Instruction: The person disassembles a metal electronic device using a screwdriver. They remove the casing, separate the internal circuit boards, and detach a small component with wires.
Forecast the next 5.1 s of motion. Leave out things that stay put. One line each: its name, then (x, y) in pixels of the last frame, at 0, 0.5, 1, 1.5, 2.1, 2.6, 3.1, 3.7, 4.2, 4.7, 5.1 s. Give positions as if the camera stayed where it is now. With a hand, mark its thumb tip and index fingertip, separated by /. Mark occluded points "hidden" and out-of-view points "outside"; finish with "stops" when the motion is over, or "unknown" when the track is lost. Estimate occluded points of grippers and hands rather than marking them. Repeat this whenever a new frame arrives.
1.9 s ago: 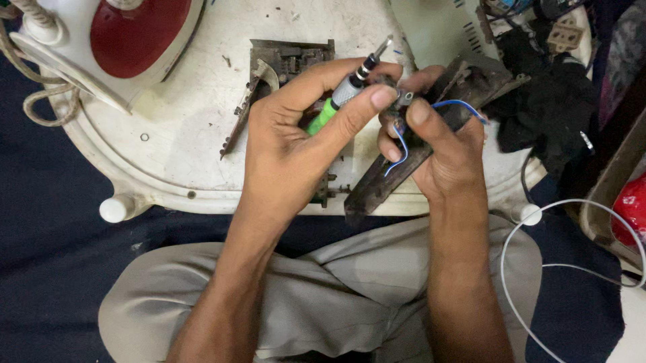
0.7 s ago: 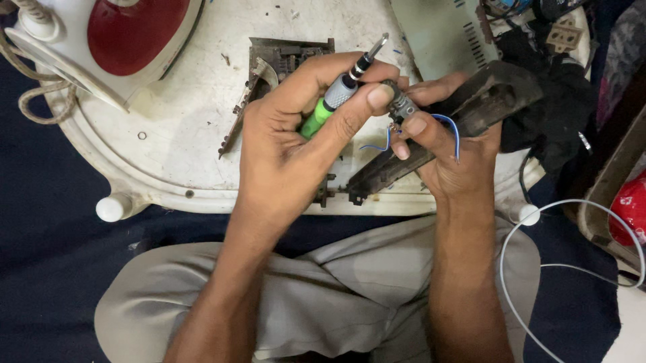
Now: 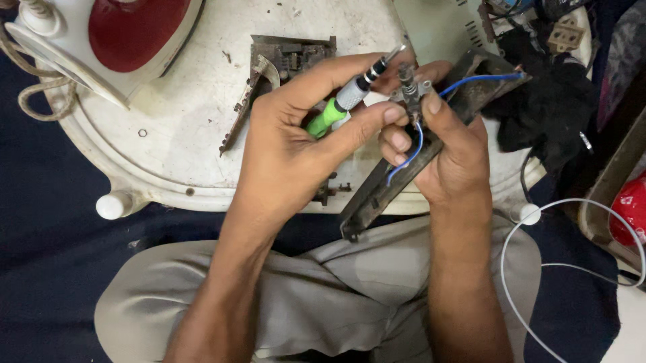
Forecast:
green-handled screwdriver: (352, 95) (361, 103) (365, 108) (365, 97) (363, 108) (360, 114) (353, 106) (359, 94) (360, 91) (368, 96) (366, 98)
small switch with blue wires: (412, 95) (419, 95) (420, 91) (409, 95) (427, 93) (425, 102) (419, 91) (431, 88) (432, 86) (430, 82) (427, 82)
long black plastic front panel: (428, 146) (413, 160) (415, 162) (419, 150) (442, 135) (450, 131) (456, 129) (430, 146) (414, 164) stops
left hand: (389, 112)/(389, 66) (386, 108)/(382, 92) (382, 105)/(382, 86) (385, 100)/(375, 78) (391, 117)/(391, 82) (391, 119)/(394, 89) (387, 108)/(386, 85) (394, 101)/(398, 76) (392, 97)/(401, 72) (395, 109)/(402, 63) (401, 103)/(403, 66)
right hand: (438, 100)/(422, 89) (441, 102)/(409, 105) (442, 108)/(407, 110) (448, 119)/(407, 87) (409, 127)/(439, 100) (402, 131)/(440, 93) (405, 125)/(427, 98) (468, 101)/(425, 118) (466, 94)/(424, 125) (460, 96)/(425, 137) (455, 101)/(420, 135)

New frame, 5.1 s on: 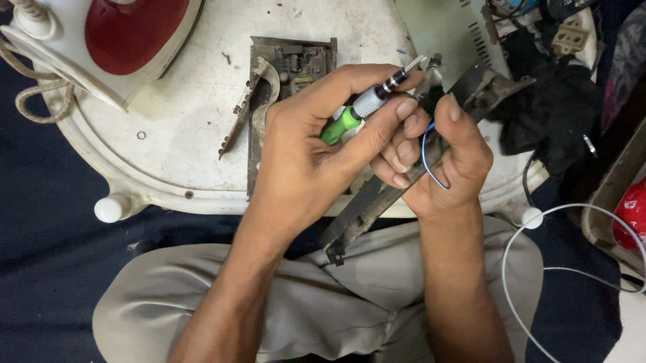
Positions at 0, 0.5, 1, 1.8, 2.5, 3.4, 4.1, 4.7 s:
green-handled screwdriver: (367, 103) (343, 90) (330, 69) (303, 62) (282, 57) (296, 58) (305, 63) (314, 65)
small switch with blue wires: (430, 86) (403, 91) (386, 69) (368, 51) (333, 42) (339, 48) (351, 52) (361, 56)
long black plastic front panel: (416, 169) (432, 144) (443, 139) (441, 134) (416, 140) (426, 132) (432, 130) (432, 127)
left hand: (403, 108)/(406, 70) (382, 91)/(385, 83) (359, 71)/(369, 69) (340, 55)/(347, 51) (304, 42)/(323, 40) (315, 45)/(334, 38) (330, 53)/(341, 41) (350, 74)/(344, 51)
right hand: (458, 105)/(422, 140) (390, 132)/(403, 115) (461, 98)/(422, 103) (452, 77)/(443, 81) (480, 61)/(417, 69) (535, 65)/(449, 76) (534, 64)/(450, 74) (529, 69)/(447, 67)

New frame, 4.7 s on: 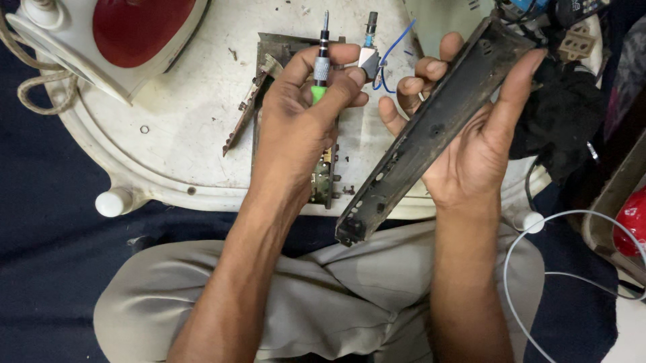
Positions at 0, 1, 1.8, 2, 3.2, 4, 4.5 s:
green-handled screwdriver: (321, 69) (334, 81) (343, 85) (347, 81) (358, 93) (376, 119) (337, 88)
small switch with blue wires: (368, 61) (383, 74) (386, 85) (391, 78) (473, 72) stops
long black plastic front panel: (436, 132) (432, 131) (452, 143) (449, 160) (489, 140) (457, 135) (396, 81)
left hand: (357, 78)/(352, 56) (369, 90)/(364, 86) (376, 93)/(368, 94) (380, 88)/(373, 86) (379, 97)/(382, 88) (401, 147)/(392, 134) (363, 94)/(359, 94)
right hand: (534, 77)/(453, 73) (523, 65)/(443, 65) (518, 55)/(441, 64) (495, 70)/(430, 85) (570, 83)/(503, 69) (492, 64)/(447, 59) (394, 104)/(390, 87)

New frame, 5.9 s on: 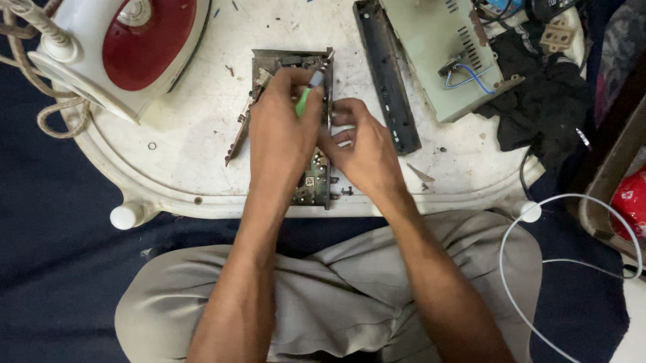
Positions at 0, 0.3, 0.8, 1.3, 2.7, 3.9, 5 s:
green-handled screwdriver: (314, 82) (283, 71) (283, 87) (279, 69) (333, 99) (343, 104) (334, 98)
metal chassis with circuit boards: (308, 141) (315, 128) (356, 104) (370, 99) (340, 80) stops
narrow orange display circuit board: (240, 129) (263, 118) (300, 101) (306, 68) (355, 129) (366, 132) (364, 121)
left hand: (317, 92)/(308, 80) (295, 79)/(282, 69) (306, 87)/(292, 81) (315, 79)/(284, 62) (362, 120)/(356, 108) (365, 117)/(374, 106) (365, 122)/(364, 103)
right hand: (322, 138)/(339, 108) (340, 128)/(351, 108) (391, 101)/(394, 87) (401, 89)/(402, 71) (378, 99)/(379, 75) (424, 83)/(411, 78) (419, 93)/(413, 73)

